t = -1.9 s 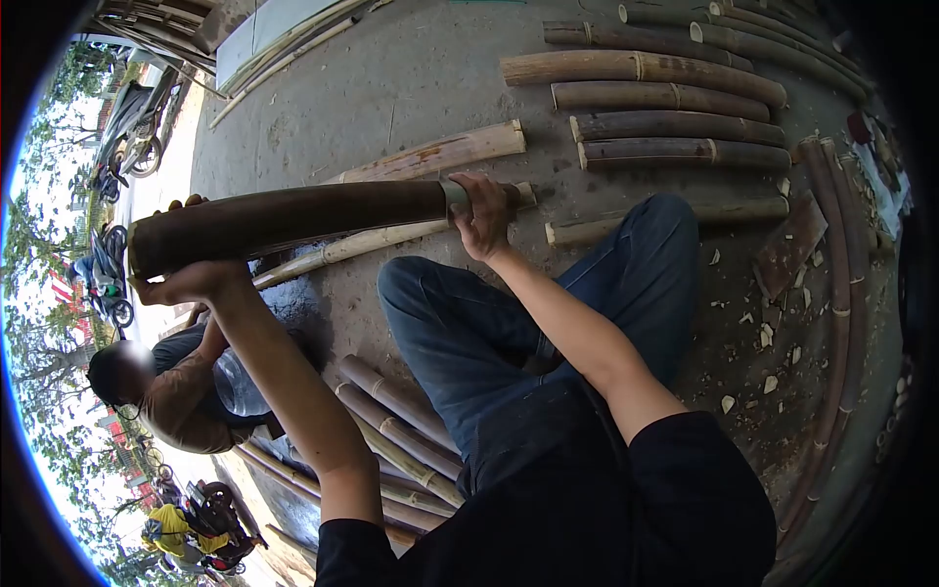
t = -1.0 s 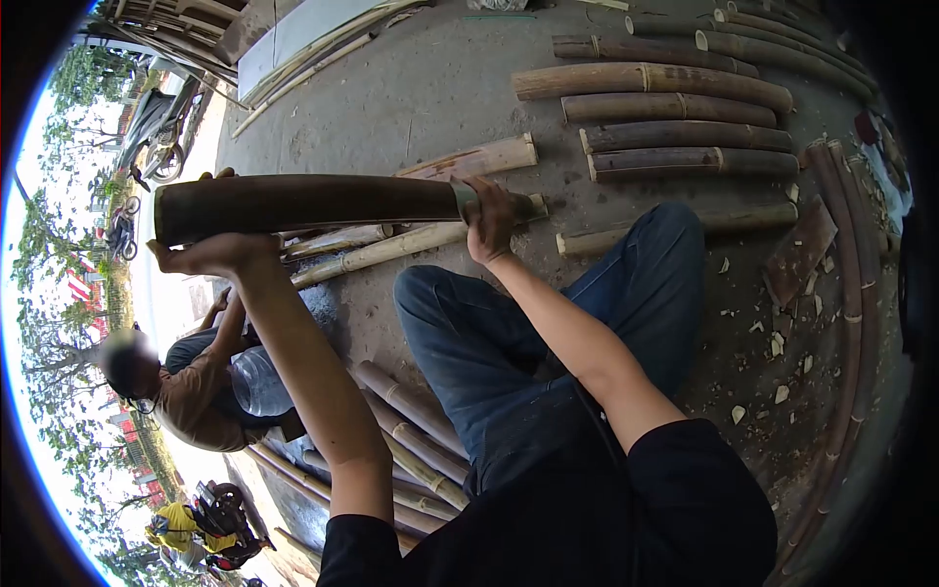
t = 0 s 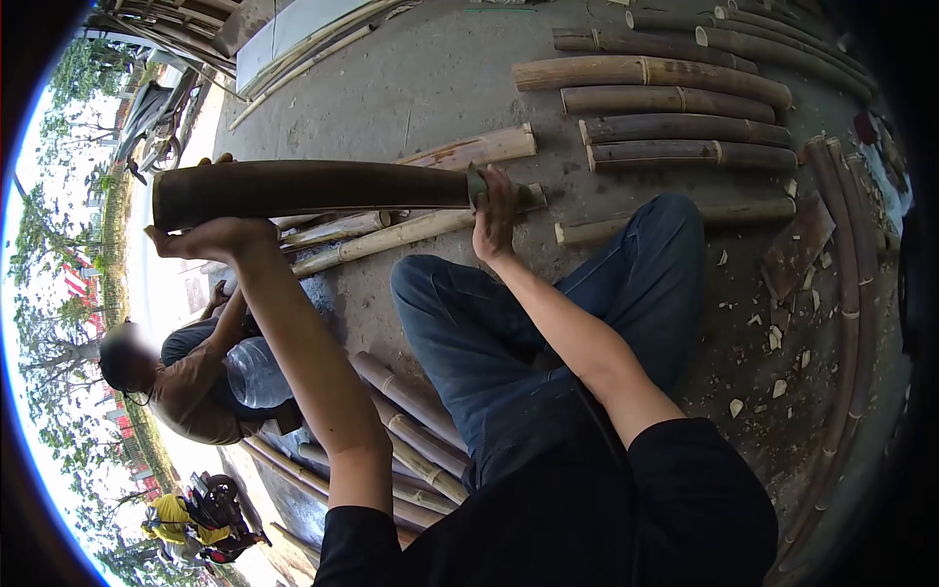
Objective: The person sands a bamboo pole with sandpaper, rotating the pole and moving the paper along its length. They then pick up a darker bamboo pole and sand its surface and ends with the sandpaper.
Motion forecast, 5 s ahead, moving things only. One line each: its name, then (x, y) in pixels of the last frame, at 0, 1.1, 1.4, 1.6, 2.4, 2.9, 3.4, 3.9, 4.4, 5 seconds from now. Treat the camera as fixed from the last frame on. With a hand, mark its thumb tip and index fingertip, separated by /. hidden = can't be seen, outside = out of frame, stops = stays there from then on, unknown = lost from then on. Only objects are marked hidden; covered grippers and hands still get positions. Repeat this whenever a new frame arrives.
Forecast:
dark bamboo pole: (330, 186) (266, 183) (363, 178) (255, 176) (333, 213) (354, 182) (297, 159) (306, 155) (326, 184) (338, 185)
piece of sandpaper: (477, 186) (307, 176) (137, 188) (288, 185) (502, 204) (524, 175) (518, 188) (428, 171) (441, 191) (501, 189)
left hand: (150, 235)/(181, 166) (144, 223)/(176, 134) (144, 215)/(167, 149) (150, 203)/(167, 146) (140, 244)/(164, 196) (161, 228)/(191, 175) (141, 188)/(189, 110) (141, 180)/(182, 106) (141, 216)/(174, 148) (151, 206)/(172, 166)
right hand: (491, 197)/(497, 172) (307, 192)/(311, 146) (172, 207)/(156, 140) (303, 199)/(286, 145) (505, 199)/(495, 187) (532, 174)/(527, 158) (524, 192)/(511, 168) (434, 184)/(427, 143) (453, 203)/(449, 163) (493, 197)/(502, 169)

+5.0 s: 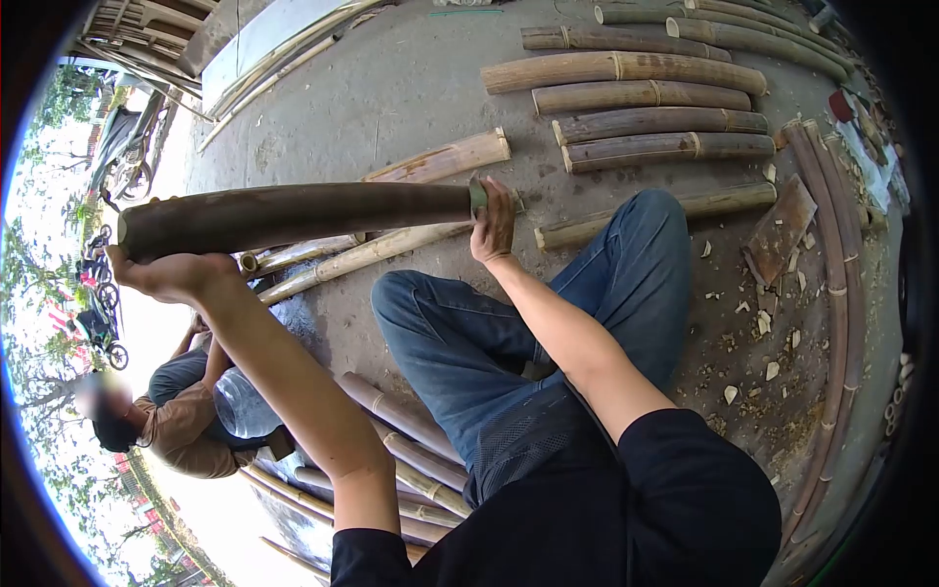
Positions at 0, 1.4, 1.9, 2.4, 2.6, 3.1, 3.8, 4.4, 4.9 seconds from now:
dark bamboo pole: (308, 211) (323, 231) (318, 237) (318, 238) (319, 234) (327, 233) (324, 232) (323, 238) (304, 216)
piece of sandpaper: (478, 200) (477, 202) (465, 212) (488, 203) (477, 212) (472, 211) (497, 196) (495, 195) (396, 202)
left hand: (117, 252)/(134, 205) (118, 305)/(135, 226) (120, 317)/(136, 235) (121, 316)/(137, 239) (118, 311)/(137, 228) (119, 305)/(135, 231) (120, 302)/(138, 234) (128, 308)/(144, 247) (108, 284)/(133, 199)
right hand: (470, 209)/(477, 179) (488, 205)/(477, 188) (485, 214)/(476, 192) (494, 204)/(486, 188) (491, 211)/(481, 194) (486, 222)/(485, 190) (491, 221)/(500, 185) (489, 217)/(500, 184) (406, 220)/(394, 169)

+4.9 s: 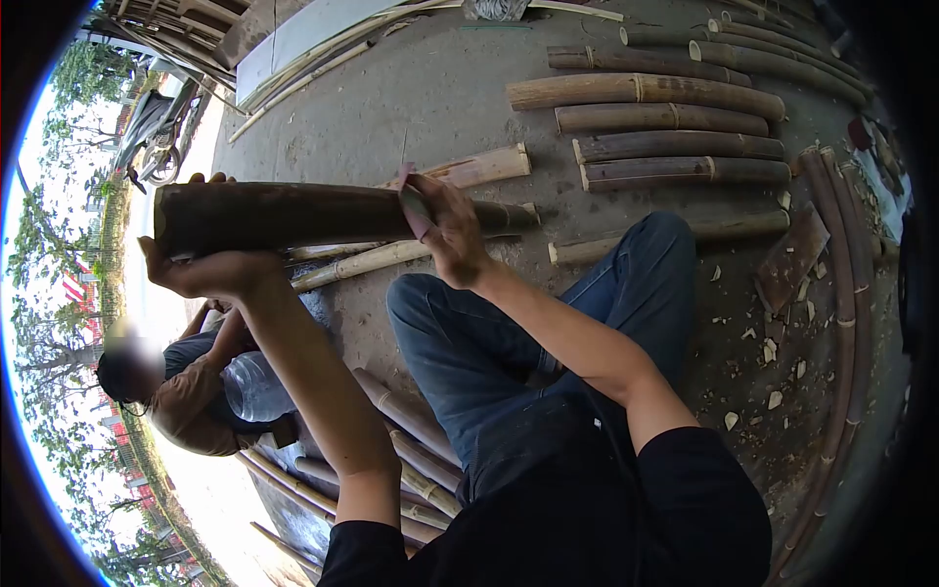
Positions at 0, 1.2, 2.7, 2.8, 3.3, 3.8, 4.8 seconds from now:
dark bamboo pole: (330, 213) (263, 149) (306, 200) (280, 194) (324, 211) (388, 210) (422, 220)
piece of sandpaper: (415, 207) (290, 133) (358, 205) (314, 199) (451, 220) (237, 197) (289, 220)
left hand: (143, 253)/(174, 181) (156, 164)/(178, 100) (143, 219)/(175, 137) (144, 215)/(174, 137) (149, 233)/(183, 157) (148, 232)/(171, 167) (137, 263)/(188, 198)
right hand: (423, 224)/(415, 177) (294, 146)/(282, 116) (340, 219)/(331, 162) (297, 214)/(288, 152) (442, 228)/(435, 194) (246, 217)/(260, 165) (285, 272)/(274, 191)

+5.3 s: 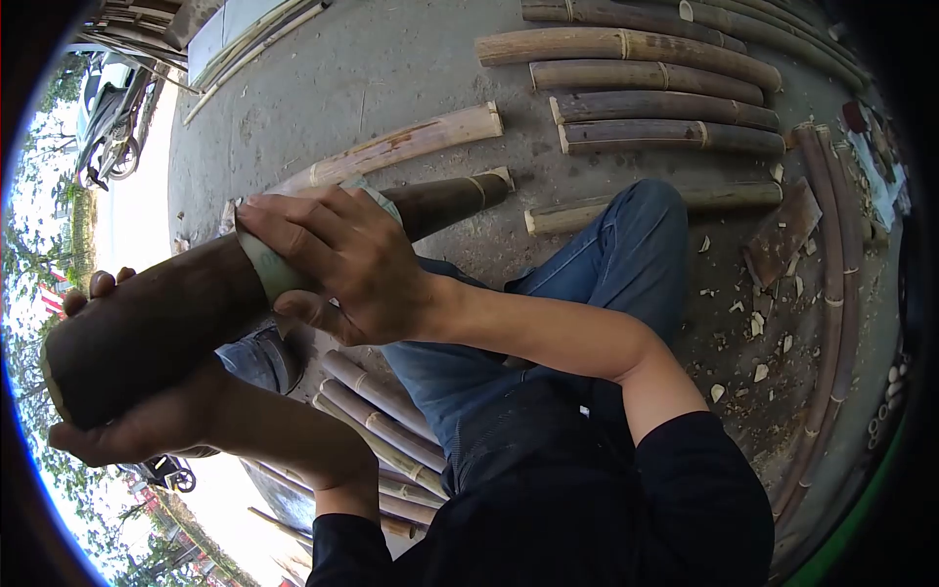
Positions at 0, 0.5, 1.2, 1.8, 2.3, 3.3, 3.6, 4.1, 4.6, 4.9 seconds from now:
dark bamboo pole: (213, 289) (268, 231) (273, 213) (282, 205) (276, 214) (201, 230) (284, 224) stops
piece of sandpaper: (271, 264) (386, 197) (435, 190) (440, 186) (401, 194) (237, 211) (461, 187) (439, 185) (475, 168) (463, 163)
left hand: (59, 427)/(79, 285) (57, 348)/(95, 223) (73, 268)/(102, 244) (77, 249)/(102, 245) (84, 267)/(106, 250) (66, 302)/(102, 222) (74, 317)/(102, 240) (79, 319)/(105, 245) (87, 304)/(109, 267) (84, 279)/(107, 263)
right hand: (278, 322)/(256, 209) (399, 202)/(380, 172) (413, 211)/(428, 169) (425, 204)/(431, 165) (402, 202)/(399, 167) (253, 217)/(249, 181) (449, 174)/(443, 170) (452, 197)/(457, 168) (456, 186)/(475, 158) (441, 185)/(457, 153)

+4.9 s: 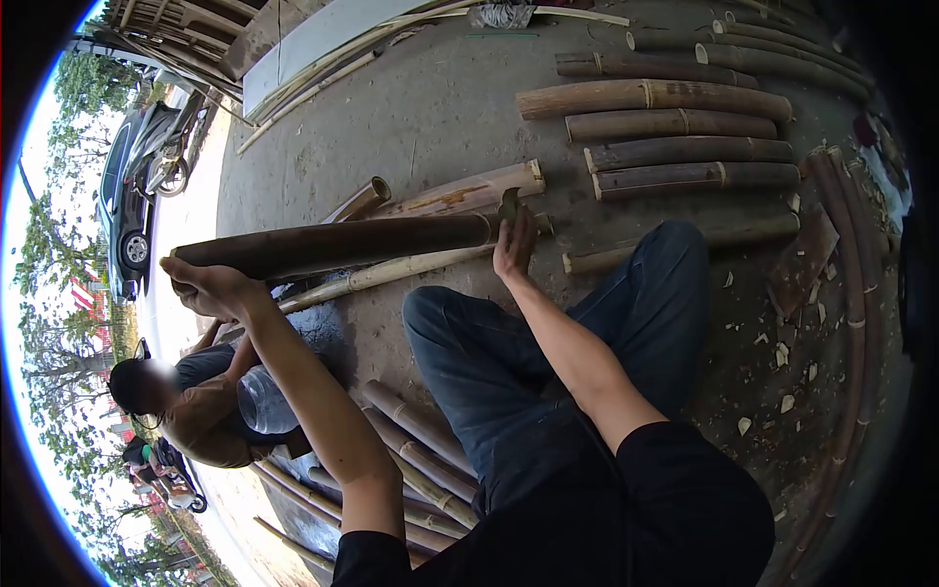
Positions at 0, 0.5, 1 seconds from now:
dark bamboo pole: (349, 244) (343, 258) (388, 228)
piece of sandpaper: (508, 208) (448, 231) (231, 222)
left hand: (160, 263)/(179, 258) (169, 302)/(189, 276) (160, 246)/(181, 181)
right hand: (489, 228)/(503, 199) (454, 245)/(454, 215) (267, 247)/(235, 183)

